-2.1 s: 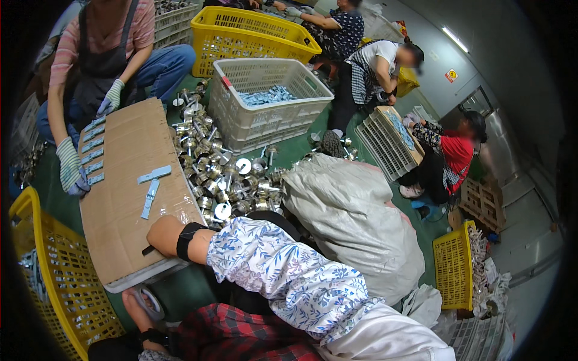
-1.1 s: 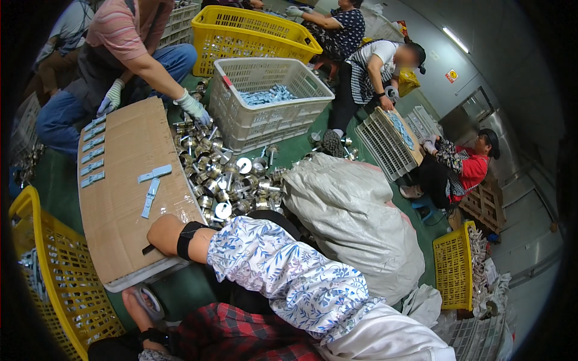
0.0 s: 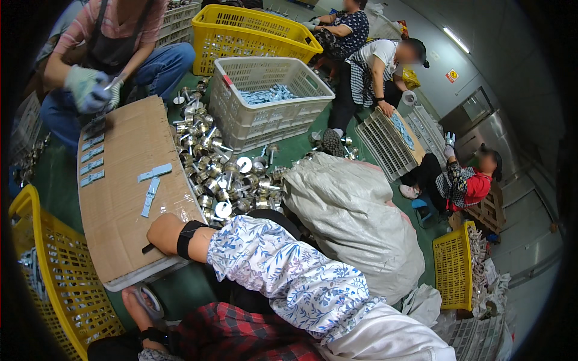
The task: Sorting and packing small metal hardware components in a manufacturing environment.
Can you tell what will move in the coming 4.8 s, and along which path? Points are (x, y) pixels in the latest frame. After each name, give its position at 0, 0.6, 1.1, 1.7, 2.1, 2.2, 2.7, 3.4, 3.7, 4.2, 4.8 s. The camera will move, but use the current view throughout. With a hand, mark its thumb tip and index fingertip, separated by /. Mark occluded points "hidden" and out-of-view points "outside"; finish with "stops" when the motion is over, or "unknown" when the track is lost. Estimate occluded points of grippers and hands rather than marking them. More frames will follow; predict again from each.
left hand: (130, 291)/(131, 287) (128, 290)/(130, 286) (129, 291)/(131, 287) (129, 291)/(132, 288) (128, 290)/(131, 287) (128, 290)/(132, 287) (130, 291)/(132, 288) (130, 291)/(131, 286) (131, 292)/(133, 287) (132, 284)/(136, 285) (140, 285)/(144, 281)

